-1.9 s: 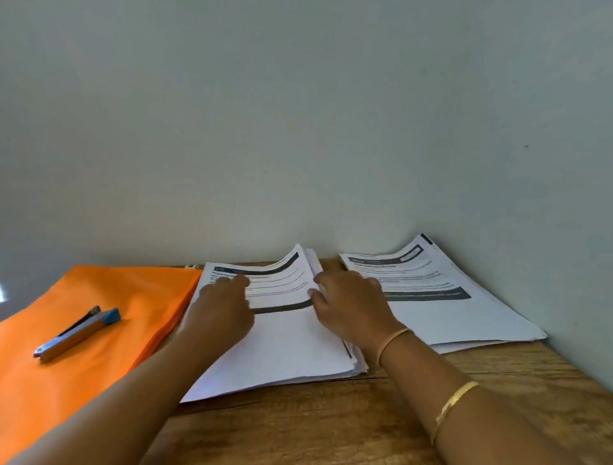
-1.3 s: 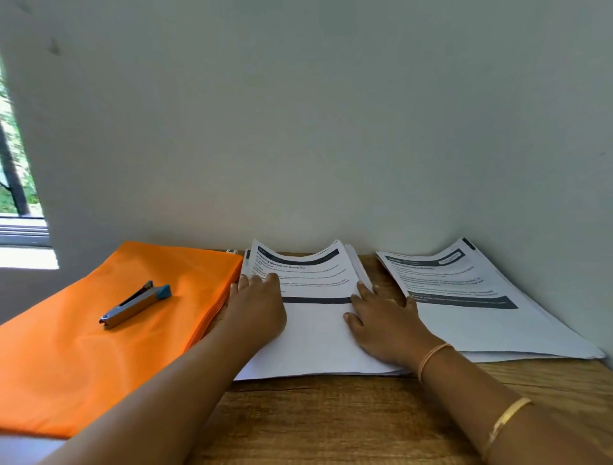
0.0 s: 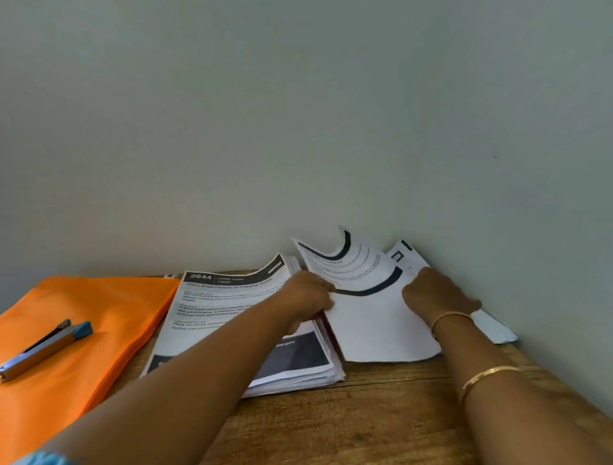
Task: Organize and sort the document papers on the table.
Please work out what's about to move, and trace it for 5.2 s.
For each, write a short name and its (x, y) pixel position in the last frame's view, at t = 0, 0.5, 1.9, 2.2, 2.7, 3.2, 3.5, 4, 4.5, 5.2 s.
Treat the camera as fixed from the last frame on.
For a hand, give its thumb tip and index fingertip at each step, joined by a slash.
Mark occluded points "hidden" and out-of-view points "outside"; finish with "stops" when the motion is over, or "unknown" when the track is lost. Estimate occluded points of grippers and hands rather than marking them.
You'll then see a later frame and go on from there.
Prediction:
white sheet with two thin dark bands: (369, 302) (423, 293) (388, 302) (388, 302) (388, 302) hidden hidden hidden hidden hidden
sheet headed 2644 with wide dark footer: (222, 314) (222, 314) (242, 325) (241, 313) (262, 276) (382, 301) (379, 303) (399, 300) stops
left hand: (327, 305)/(336, 296) (367, 303)/(362, 283) (196, 309)/(192, 275) (175, 291)/(190, 271) (190, 271)/(195, 247) (239, 314)/(236, 284) (256, 325)/(251, 304) (257, 335)/(250, 316) (252, 337)/(247, 314) (236, 333)/(205, 303)
right hand: (417, 290)/(416, 286) (376, 300)/(397, 293) (284, 330)/(294, 302) (284, 309)/(292, 277) (321, 288)/(316, 284) (426, 288)/(428, 291) (387, 284)/(403, 267) (327, 312)/(351, 292) (323, 295)/(339, 275) (272, 340)/(289, 306)

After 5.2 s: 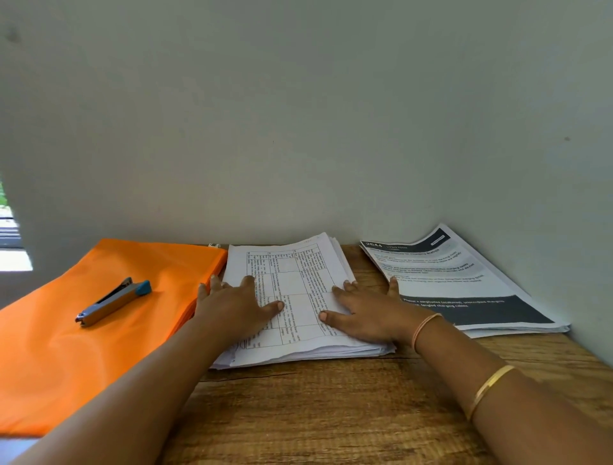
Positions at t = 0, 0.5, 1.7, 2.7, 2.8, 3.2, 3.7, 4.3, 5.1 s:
torn sheet with printed table: (289, 297) (289, 297) (289, 283) (279, 293) (279, 290) (256, 282) (261, 273) (325, 277) (378, 281)
sheet with dense printed paragraphs: hidden hidden hidden hidden hidden (321, 269) (321, 269) (321, 269) (281, 299)
left hand: (282, 302)/(250, 273) (284, 304)/(247, 275) (284, 303)/(246, 262) (247, 267)/(224, 229) (235, 261)/(218, 227) (199, 252)/(191, 220) (209, 242)/(192, 217) (254, 262)/(237, 237) (240, 301)/(219, 270)
right hand: (319, 312)/(331, 282) (318, 311)/(331, 281) (313, 313)/(322, 268) (310, 314)/(321, 268) (309, 310)/(322, 263) (321, 286)/(330, 254) (327, 260)/(336, 230) (373, 265)/(364, 261) (424, 271)/(422, 270)

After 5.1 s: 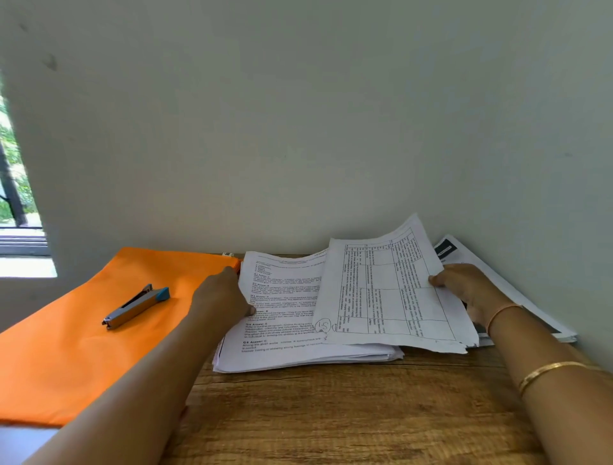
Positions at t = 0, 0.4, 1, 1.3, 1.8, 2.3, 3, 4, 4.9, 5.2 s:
torn sheet with printed table: (385, 290) (378, 292) (395, 283) (396, 282) (400, 281) (401, 281) (401, 280) (395, 263) (478, 323) (487, 337)
sheet with dense printed paragraphs: (292, 307) (291, 308) (299, 306) (300, 308) (305, 308) (296, 297) (271, 283) (251, 205) (310, 229) (319, 242)
left hand: (253, 308)/(233, 278) (255, 300)/(234, 277) (309, 331)/(270, 294) (310, 334)/(274, 294) (311, 328)/(277, 275) (270, 309)/(240, 269) (208, 268)/(211, 271) (187, 237)/(189, 234) (247, 254)/(250, 245) (258, 264)/(261, 252)
right hand: (430, 281)/(429, 280) (425, 282)/(421, 278) (446, 272)/(444, 276) (444, 271)/(440, 276) (453, 272)/(447, 275) (453, 270)/(443, 271) (451, 271)/(447, 273) (431, 265)/(428, 264) (509, 291)/(510, 282) (503, 310)/(515, 288)

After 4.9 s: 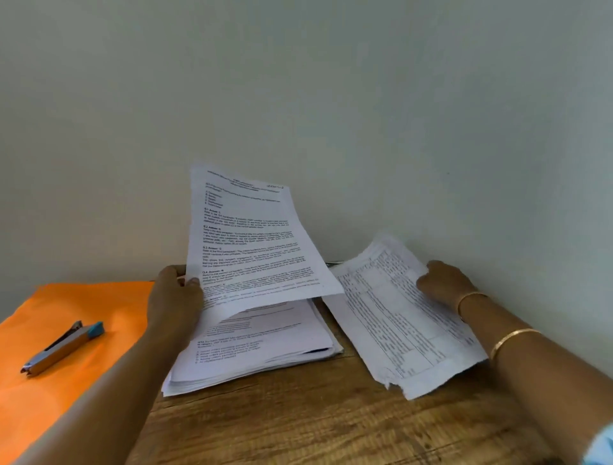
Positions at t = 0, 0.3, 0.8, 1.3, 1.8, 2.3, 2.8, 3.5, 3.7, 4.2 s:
torn sheet with printed table: (395, 312) (403, 322) (440, 367) stops
sheet with dense printed paragraphs: (251, 247) (261, 258) (319, 273) (380, 308) (389, 315) (383, 317) (402, 313) (407, 311) stops
sheet with printed multiple-choice questions: (254, 337) (254, 337) (254, 337) (254, 337) (295, 313) (266, 312) (238, 306) (249, 302) (252, 302) (268, 270)
left hand: (192, 276)/(194, 267) (203, 285)/(206, 273) (256, 284)/(253, 272) (285, 319)/(272, 304) (295, 361)/(276, 322) (290, 355)/(273, 323) (280, 330)/(268, 322) (290, 318)/(298, 312) (298, 323)/(295, 319) (236, 292)/(215, 278)
right hand: (421, 284)/(423, 276) (419, 300)/(426, 280) (360, 278)/(357, 278) (420, 290)/(409, 282) (434, 308)/(433, 297) (378, 288)/(363, 265) (310, 277)/(308, 279) (304, 291)/(296, 297) (316, 310)/(293, 301) (337, 280)/(317, 263)

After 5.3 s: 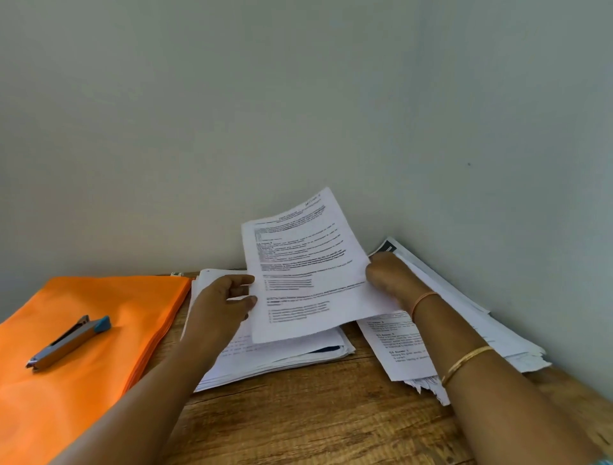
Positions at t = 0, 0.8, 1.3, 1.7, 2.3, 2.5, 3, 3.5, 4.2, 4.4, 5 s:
sheet with printed multiple-choice questions: (305, 268) (399, 314) (425, 309) (418, 310) (418, 310) (418, 310) (418, 310) (418, 310) (418, 310) (418, 310) hidden
sheet with sparse print and handwriting: (244, 340) (244, 340) (244, 340) (244, 340) (255, 316) (257, 316) (254, 284) (310, 279) (392, 310) (390, 311) (434, 305)
left hand: (251, 295)/(253, 277) (235, 304)/(232, 293) (239, 309)/(234, 295) (223, 311)/(213, 293) (220, 315)/(224, 293) (216, 308)/(217, 278) (196, 279)/(196, 281) (262, 287)/(260, 275) (240, 320)/(231, 299) (242, 326)/(232, 301) (224, 316)/(222, 292)
right hand: (373, 273)/(367, 279) (425, 295)/(446, 284) (339, 305)/(356, 284) (303, 296)/(310, 276) (282, 339)/(292, 308) (283, 338)/(292, 308) (285, 321)/(293, 285) (373, 271)/(361, 266) (437, 297)/(447, 295) (413, 285)/(418, 265) (282, 335)/(290, 311)

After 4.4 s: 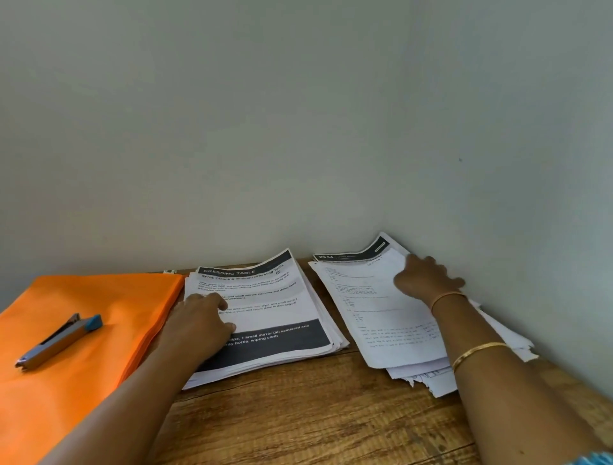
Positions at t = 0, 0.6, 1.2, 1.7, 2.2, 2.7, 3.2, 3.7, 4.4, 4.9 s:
sheet with sparse print and handwriting: (383, 305) (426, 298) stops
sheet headed Dressing Table with dark footer: (261, 312) (255, 308) (260, 305) (254, 294) (252, 276) (283, 276) (350, 265) (365, 285) (380, 284) (377, 283)
left hand: (236, 322)/(226, 298) (218, 312)/(215, 288) (197, 304)/(198, 282) (190, 294)/(194, 266) (185, 289)/(188, 260) (207, 298)/(198, 272) (217, 322)/(200, 294) (215, 324)/(200, 293) (209, 321)/(199, 291) (213, 317)/(206, 285)
right hand: (405, 279)/(410, 260) (276, 330)/(284, 306) (296, 312)/(305, 284) (299, 291)/(304, 288) (303, 280)/(301, 260) (337, 276)/(328, 275) (401, 274)/(400, 274) (375, 275)/(390, 255) (325, 297)/(336, 270) (275, 331)/(282, 302)

